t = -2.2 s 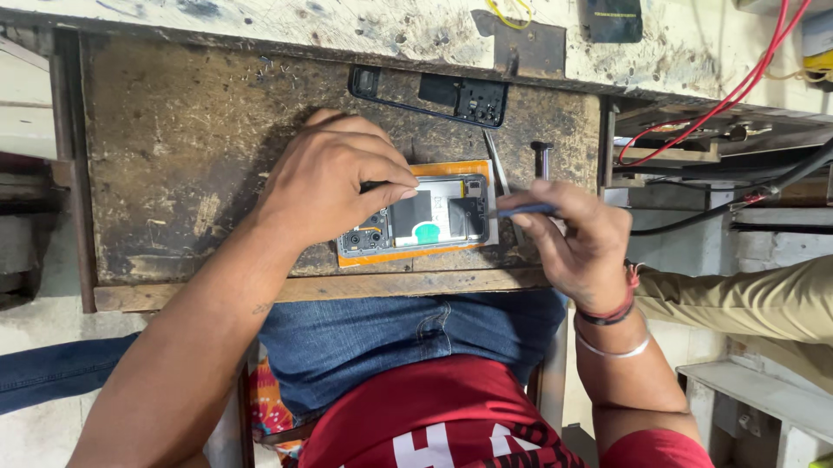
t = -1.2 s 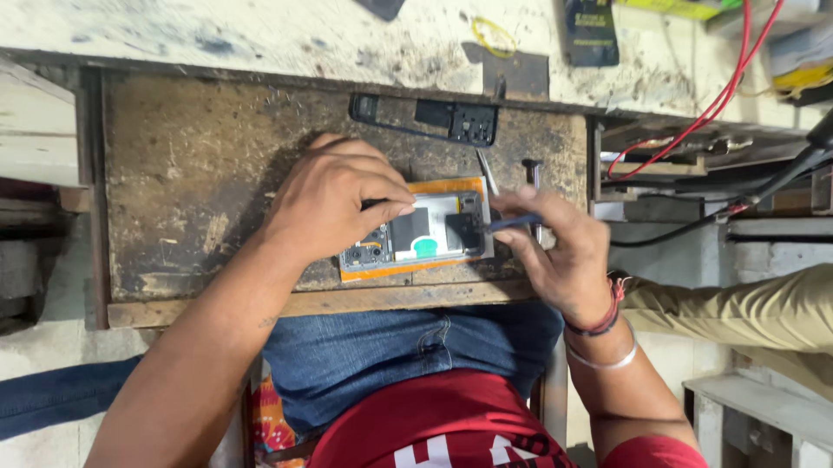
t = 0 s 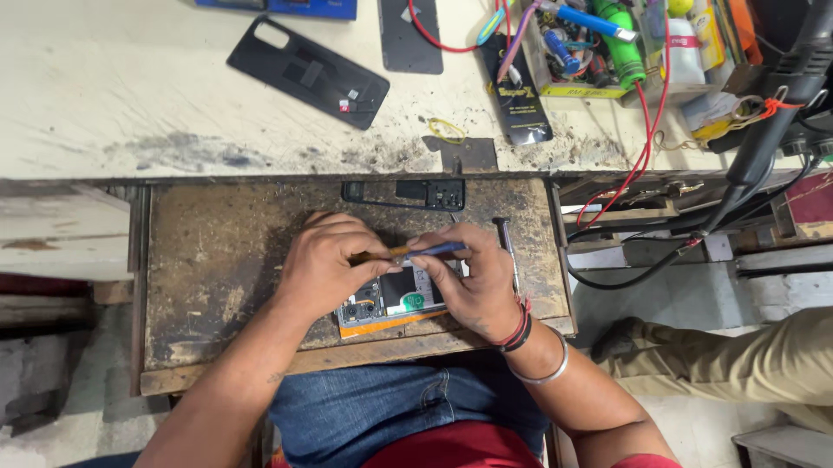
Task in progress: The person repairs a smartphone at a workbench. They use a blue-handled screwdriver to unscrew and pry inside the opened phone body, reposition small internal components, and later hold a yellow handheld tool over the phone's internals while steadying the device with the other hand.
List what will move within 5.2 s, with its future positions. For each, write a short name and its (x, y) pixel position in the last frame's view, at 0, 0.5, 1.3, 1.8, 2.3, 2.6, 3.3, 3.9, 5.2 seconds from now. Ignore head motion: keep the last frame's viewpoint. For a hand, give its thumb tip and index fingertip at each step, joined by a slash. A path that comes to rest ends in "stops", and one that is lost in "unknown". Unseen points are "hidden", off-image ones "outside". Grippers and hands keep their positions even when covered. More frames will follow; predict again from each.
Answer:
blue-handled screwdriver: (437, 250) (430, 248) (496, 251) (512, 294) (489, 305) (482, 299) (494, 291) (488, 300) (472, 65)
left hand: (393, 271)/(383, 256) (395, 272)/(381, 256) (398, 294)/(395, 243) (400, 297)/(398, 258) (397, 296)/(398, 259) (398, 298)/(399, 261) (398, 294)/(399, 261) (400, 294)/(398, 259) (391, 276)/(389, 257)
right hand: (418, 256)/(446, 229) (417, 254)/(441, 222) (486, 258)/(524, 230) (502, 296)/(529, 266) (493, 311)/(489, 296) (477, 304)/(487, 276) (478, 301)/(491, 271) (477, 304)/(487, 271) (460, 61)/(467, 50)

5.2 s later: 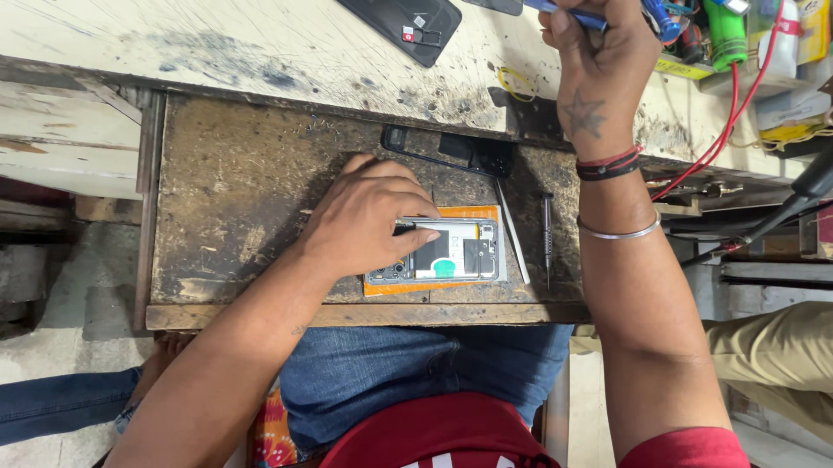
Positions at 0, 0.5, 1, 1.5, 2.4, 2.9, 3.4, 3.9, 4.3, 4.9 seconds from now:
blue-handled screwdriver: (568, 13) outside (507, 175) (488, 184) (479, 192) (508, 195) (552, 279) (540, 280) stops
left hand: (430, 240)/(430, 219) (430, 237)/(429, 214) (430, 213)/(427, 154) (428, 207)/(417, 196) (430, 208)/(416, 195) (411, 186)/(420, 183) (423, 206)/(423, 200) stops
right hand: (554, 6)/outside outside (528, 161)/(544, 147) (502, 172)/(517, 163) (485, 182)/(501, 171) (520, 187)/(544, 175) (561, 275)/(591, 264) (545, 278)/(577, 264) (548, 278)/(576, 268) (552, 275)/(579, 268)

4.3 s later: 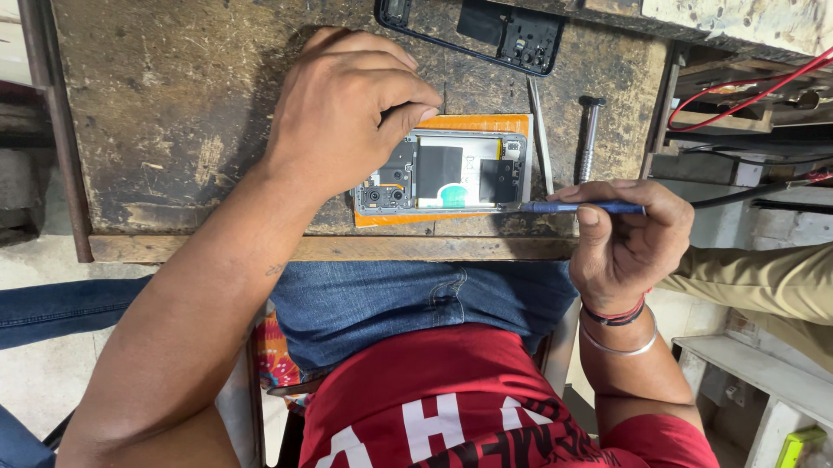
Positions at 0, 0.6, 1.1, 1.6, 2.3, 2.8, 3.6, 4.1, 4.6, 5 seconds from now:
blue-handled screwdriver: (575, 208) (580, 205) (580, 208) (579, 212) (546, 228) (559, 219) (539, 218) (538, 211) (543, 210) (592, 159)
right hand: (588, 208)/(627, 195) (593, 204)/(630, 196) (592, 208)/(630, 198) (587, 213)/(630, 203) (547, 235)/(561, 229) (550, 215)/(585, 196) (542, 211)/(570, 191) (530, 207)/(567, 177) (522, 211)/(568, 177) (558, 157)/(650, 137)

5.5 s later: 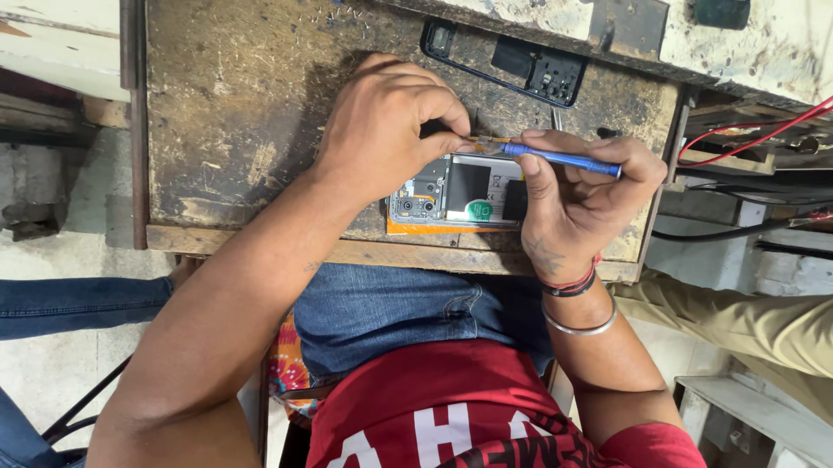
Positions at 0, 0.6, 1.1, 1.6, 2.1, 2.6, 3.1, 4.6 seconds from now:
blue-handled screwdriver: (549, 156) (546, 156) (520, 200) (507, 202) (473, 214) (475, 210) (462, 209) (660, 143)
left hand: (464, 149)/(455, 129) (464, 152)/(461, 128) (467, 151)/(467, 114) (468, 150)/(469, 114) (467, 150)/(468, 118) (466, 151)/(466, 117) (467, 148)/(467, 118) (427, 261)/(441, 136)
right hand: (528, 157)/(595, 159) (525, 155)/(587, 157) (491, 205)/(549, 163) (478, 209)/(527, 162) (468, 222)/(480, 194) (453, 221)/(462, 186) (460, 220)/(465, 192) (665, 200)/(656, 179)

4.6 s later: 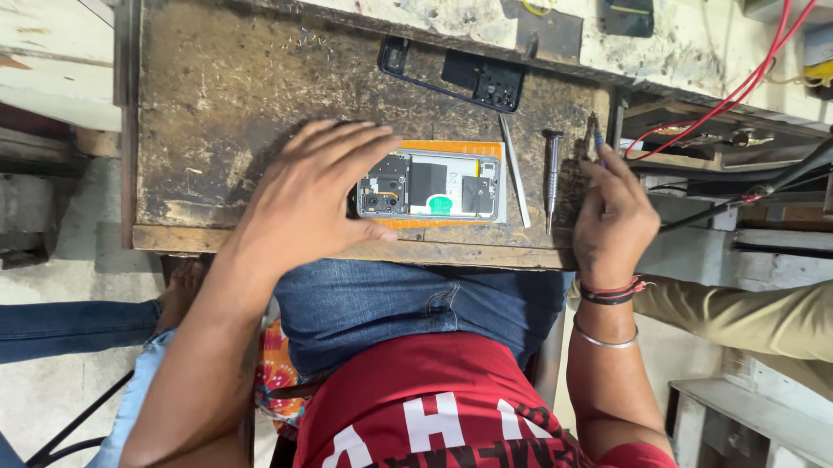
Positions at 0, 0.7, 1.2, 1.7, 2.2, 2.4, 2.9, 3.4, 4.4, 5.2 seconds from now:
blue-handled screwdriver: (597, 138) (585, 157) stops
yellow and white glue box: hidden hidden hidden hidden outside outside outside outside outside (477, 321)
left hand: (391, 243)/(394, 131) (397, 227)/(390, 127) (398, 226)/(382, 126) (380, 220)/(373, 126) (384, 231)/(377, 138) (389, 234)/(381, 139) (387, 234)/(383, 140) (390, 237)/(384, 135) (392, 234)/(378, 138) (425, 327)/(415, 278)
right hand: (602, 184)/(591, 166) (491, 221)/(498, 144) (488, 227)/(503, 142) (462, 220)/(494, 131) (466, 237)/(496, 161) (469, 240)/(495, 167) (468, 240)/(499, 163) (464, 238)/(496, 158) outside (513, 329)/(513, 290)

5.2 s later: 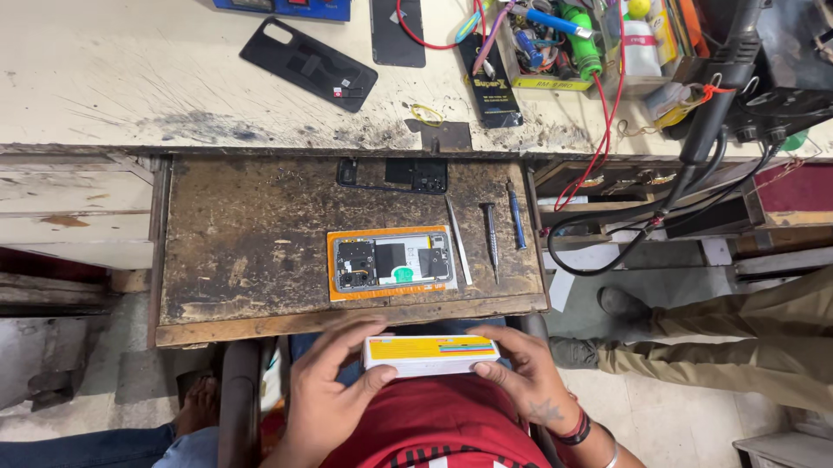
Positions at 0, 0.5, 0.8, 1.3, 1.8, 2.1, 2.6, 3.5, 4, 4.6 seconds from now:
yellow and white glue box: (431, 354) (416, 373) (428, 370) (452, 382) (628, 180) (692, 38) (644, 30) hidden hidden hidden
yellow T-7000 glue tube: hidden hidden hidden hidden (399, 355) (397, 335) (412, 309) (431, 286) (426, 299) (415, 309)
left hand: (390, 368)/(374, 326) (349, 373)/(356, 350) (346, 349)/(361, 339) (378, 359)/(407, 352) (370, 370)/(380, 342) (365, 361)/(368, 325) (381, 333)/(380, 309) (372, 281)/(365, 274) (369, 306)/(369, 298) (370, 312)/(354, 290)
right hand: (475, 364)/(471, 331) (466, 370)/(458, 338) (488, 385)/(488, 345) (499, 415)/(503, 371) (708, 220)/(726, 192) (676, 61)/(723, 17) (459, 301)/(443, 285) (471, 294)/(462, 280) (462, 305)/(459, 266) (454, 325)/(454, 304)

